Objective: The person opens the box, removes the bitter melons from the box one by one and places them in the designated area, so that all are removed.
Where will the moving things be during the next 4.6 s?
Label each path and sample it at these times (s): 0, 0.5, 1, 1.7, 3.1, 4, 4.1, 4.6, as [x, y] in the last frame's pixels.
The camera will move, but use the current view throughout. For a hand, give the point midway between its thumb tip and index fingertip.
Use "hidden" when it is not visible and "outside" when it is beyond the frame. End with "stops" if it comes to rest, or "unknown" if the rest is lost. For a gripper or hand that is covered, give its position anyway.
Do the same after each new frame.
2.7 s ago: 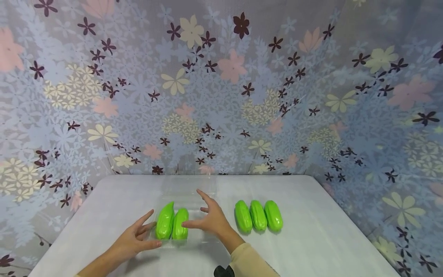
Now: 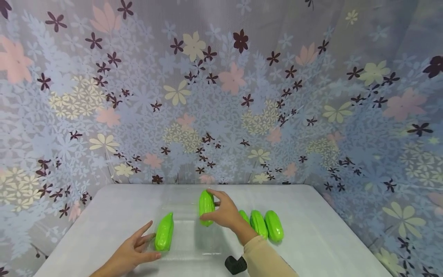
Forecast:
green bitter melon: [206, 207] [239, 204] [262, 208] [289, 221] [286, 226] stops
right hand: [209, 202] [241, 199] [264, 203] [291, 214] [286, 204] [247, 198] [243, 199] [220, 206]

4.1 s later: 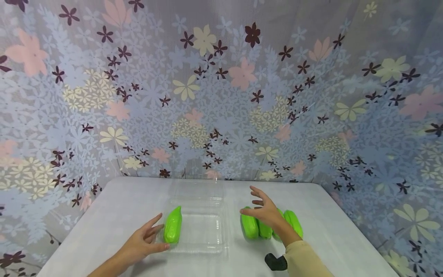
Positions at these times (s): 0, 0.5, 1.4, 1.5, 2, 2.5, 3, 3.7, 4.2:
green bitter melon with pointed tip: [173, 226] [173, 226] [173, 226] [173, 226] [172, 226] [172, 227] [177, 223] [209, 211] [239, 207]
right hand: [250, 196] [227, 202] [190, 213] [188, 214] [178, 220] [176, 222] [180, 218] [213, 204] [242, 200]

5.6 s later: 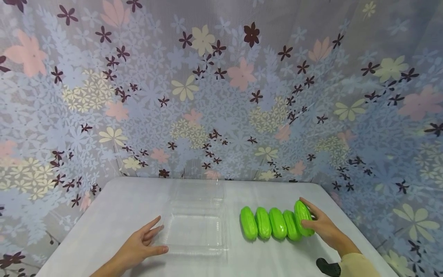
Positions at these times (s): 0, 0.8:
green bitter melon with pointed tip: [303, 218] [307, 227]
right hand: [304, 209] [309, 216]

